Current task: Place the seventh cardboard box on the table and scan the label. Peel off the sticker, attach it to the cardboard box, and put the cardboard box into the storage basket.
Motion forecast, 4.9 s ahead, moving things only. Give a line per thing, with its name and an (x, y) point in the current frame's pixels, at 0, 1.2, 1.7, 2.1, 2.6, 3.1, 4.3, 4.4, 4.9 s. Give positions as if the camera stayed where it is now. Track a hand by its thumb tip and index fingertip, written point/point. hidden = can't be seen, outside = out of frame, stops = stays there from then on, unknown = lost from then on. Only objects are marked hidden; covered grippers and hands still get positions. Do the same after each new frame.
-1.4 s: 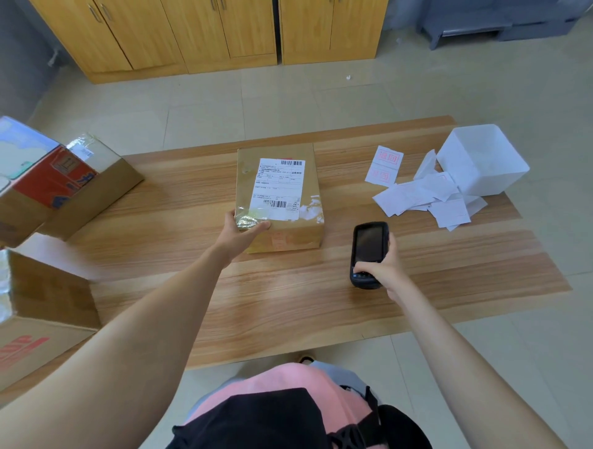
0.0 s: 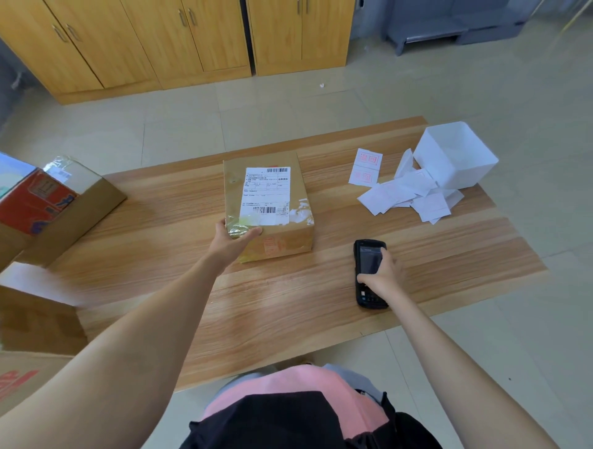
white square sticker: (420, 182) (420, 182) (420, 182) (420, 182) (420, 182) (417, 179) (405, 136) (399, 136) (400, 146)
left hand: (260, 228)/(232, 220) (318, 160)/(303, 146) (375, 175)/(357, 166) (376, 192)/(361, 183) (372, 197)/(359, 193) (373, 190)/(358, 184) (401, 138)/(382, 125) (397, 136)/(379, 125) (396, 139)/(398, 137)
right hand: (357, 279)/(381, 249) (393, 201)/(399, 186) (425, 195)/(425, 182) (417, 198)/(406, 182) (414, 205)/(399, 190) (419, 201)/(410, 199) (430, 140)/(426, 146) (425, 141)/(422, 146) (411, 121)/(411, 119)

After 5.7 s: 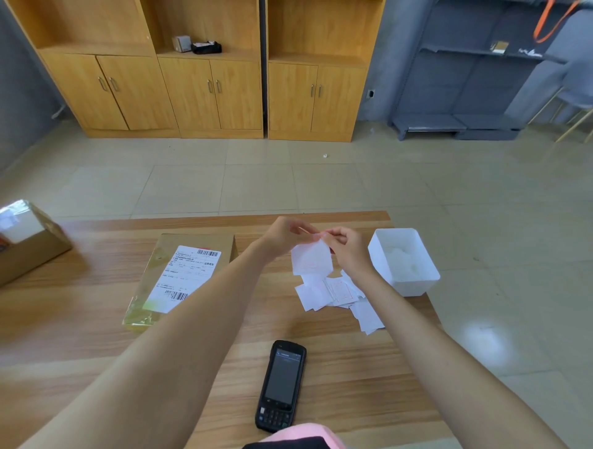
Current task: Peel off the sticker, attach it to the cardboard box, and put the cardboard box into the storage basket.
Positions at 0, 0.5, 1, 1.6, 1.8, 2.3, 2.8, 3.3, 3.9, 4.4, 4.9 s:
white square sticker: (311, 257) (306, 257) (307, 259) (309, 256) (308, 244) (301, 250) (309, 242) (309, 238) (303, 225) (293, 216) (285, 223)
white sticker backing sheet: (311, 259) (306, 259) (308, 262) (312, 260) (319, 260) (316, 265) (316, 265) (317, 266) (311, 256) (311, 254) (327, 272)
left hand: (318, 238)/(317, 237) (321, 234)/(317, 237) (319, 239)/(319, 239) (315, 234)/(313, 234) (307, 226)/(305, 229) (302, 225)/(301, 232) (304, 224)/(304, 228) (297, 219)/(296, 221) (286, 214)/(284, 213) (273, 209)/(271, 208) (268, 215)/(265, 215)
right hand: (323, 234)/(321, 236) (317, 244)/(319, 242) (316, 244)/(314, 245) (314, 241)/(328, 258) (303, 244)/(305, 237) (311, 260)/(308, 242) (318, 245)/(315, 243) (317, 249)/(324, 261) (318, 258)/(317, 259) (321, 259)/(322, 263) (342, 263)/(342, 269)

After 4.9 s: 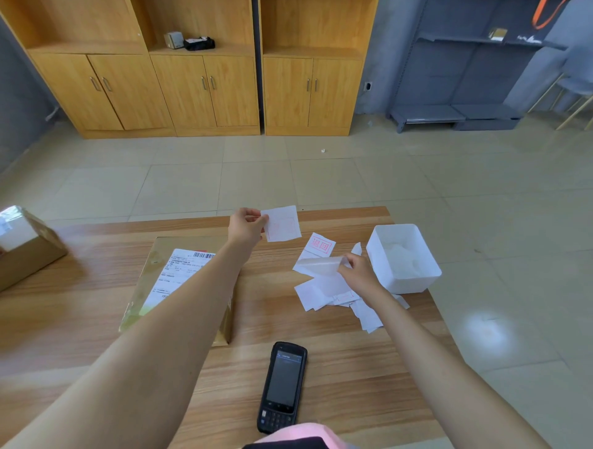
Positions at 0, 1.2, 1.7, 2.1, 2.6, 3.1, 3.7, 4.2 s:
white square sticker: (282, 223) (291, 228) (225, 242) (190, 249) (188, 244) (189, 279) (197, 303) (196, 307)
white sticker backing sheet: (326, 271) (357, 280) stops
left hand: (264, 215)/(261, 216) (280, 238)/(272, 244) (227, 264)/(220, 273) (196, 270)/(200, 279) (186, 268)/(180, 271) (181, 282)/(175, 273) (185, 313)/(185, 289) (185, 313)/(186, 292)
right hand: (341, 262)/(341, 269) (295, 247)/(294, 249) (250, 250)/(249, 247) (219, 251)/(216, 247) (213, 254)/(213, 252) (208, 276)/(226, 271) (223, 300)/(225, 294) (222, 304)/(223, 297)

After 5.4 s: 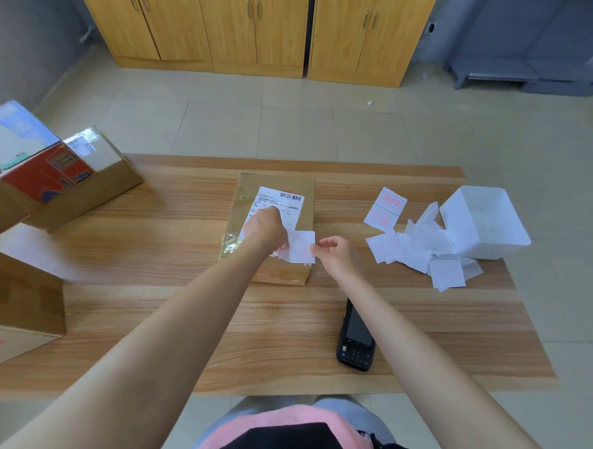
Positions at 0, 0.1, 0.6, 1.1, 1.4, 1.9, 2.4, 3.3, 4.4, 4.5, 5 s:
brown cardboard box with shipping label: (276, 222) (276, 222) (276, 222) (276, 222) (276, 222) (272, 230) (271, 227) (140, 247) outside outside outside
white square sticker: (297, 246) (298, 246) (296, 246) (291, 246) outside stops
left hand: (283, 247)/(279, 227) (284, 244)/(275, 224) (288, 239)/(290, 213) (282, 250)/(286, 224) (272, 254)/(272, 232) (238, 215)/(215, 210) (234, 222)/(240, 225) (90, 280)/(71, 289) outside outside unknown
right hand: (312, 244)/(319, 242) (312, 243)/(318, 241) (300, 237)/(305, 219) (289, 252)/(293, 231) (305, 252)/(309, 229) (313, 224)/(320, 226) (288, 224)/(299, 231) (184, 234)/(185, 225) outside outside outside

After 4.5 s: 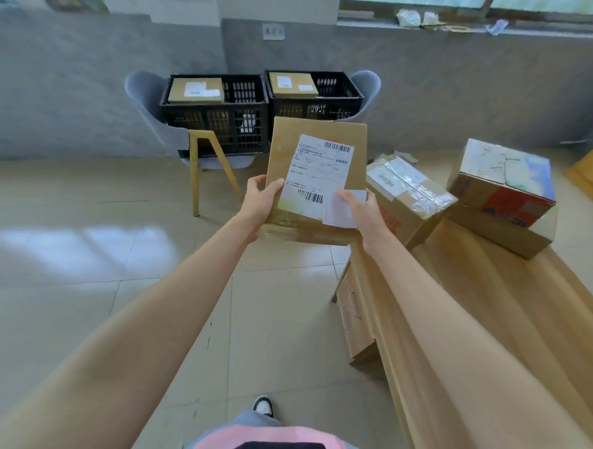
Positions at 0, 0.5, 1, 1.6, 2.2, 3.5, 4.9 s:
brown cardboard box with shipping label: (317, 180) (273, 145) (261, 102) (257, 80) (241, 57) (242, 76) (244, 106)
left hand: (280, 178)/(267, 178) (240, 143)/(232, 146) (235, 100)/(226, 105) (235, 78)/(228, 86) (223, 53)/(218, 62) (230, 77)/(225, 83) (233, 109)/(226, 112)
right hand: (337, 192)/(353, 188) (290, 154)/(306, 154) (278, 105)/(289, 108) (272, 80)/(281, 86) (251, 57)/(263, 64) (250, 74)/(259, 82) (249, 105)/(259, 110)

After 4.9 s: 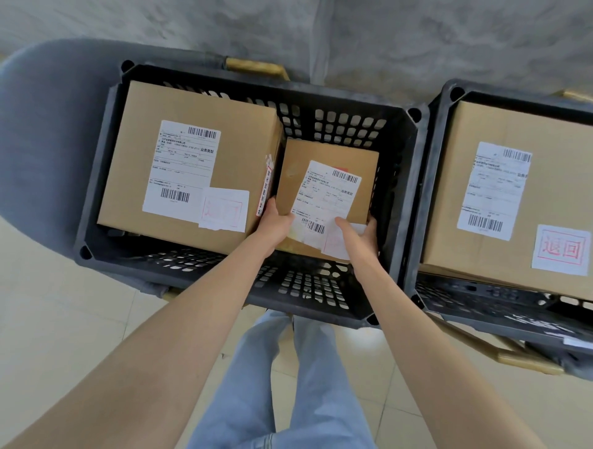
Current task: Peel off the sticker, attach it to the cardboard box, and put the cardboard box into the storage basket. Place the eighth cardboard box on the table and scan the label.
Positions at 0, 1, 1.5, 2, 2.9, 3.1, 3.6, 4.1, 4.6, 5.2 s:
brown cardboard box with shipping label: (326, 199) (315, 206) stops
left hand: (291, 215)/(276, 196) (288, 209)/(286, 175) (343, 356)/(364, 309) outside outside outside outside outside outside outside
right hand: (339, 217)/(365, 211) (365, 213)/(408, 203) outside/(509, 447) outside outside outside outside outside outside outside

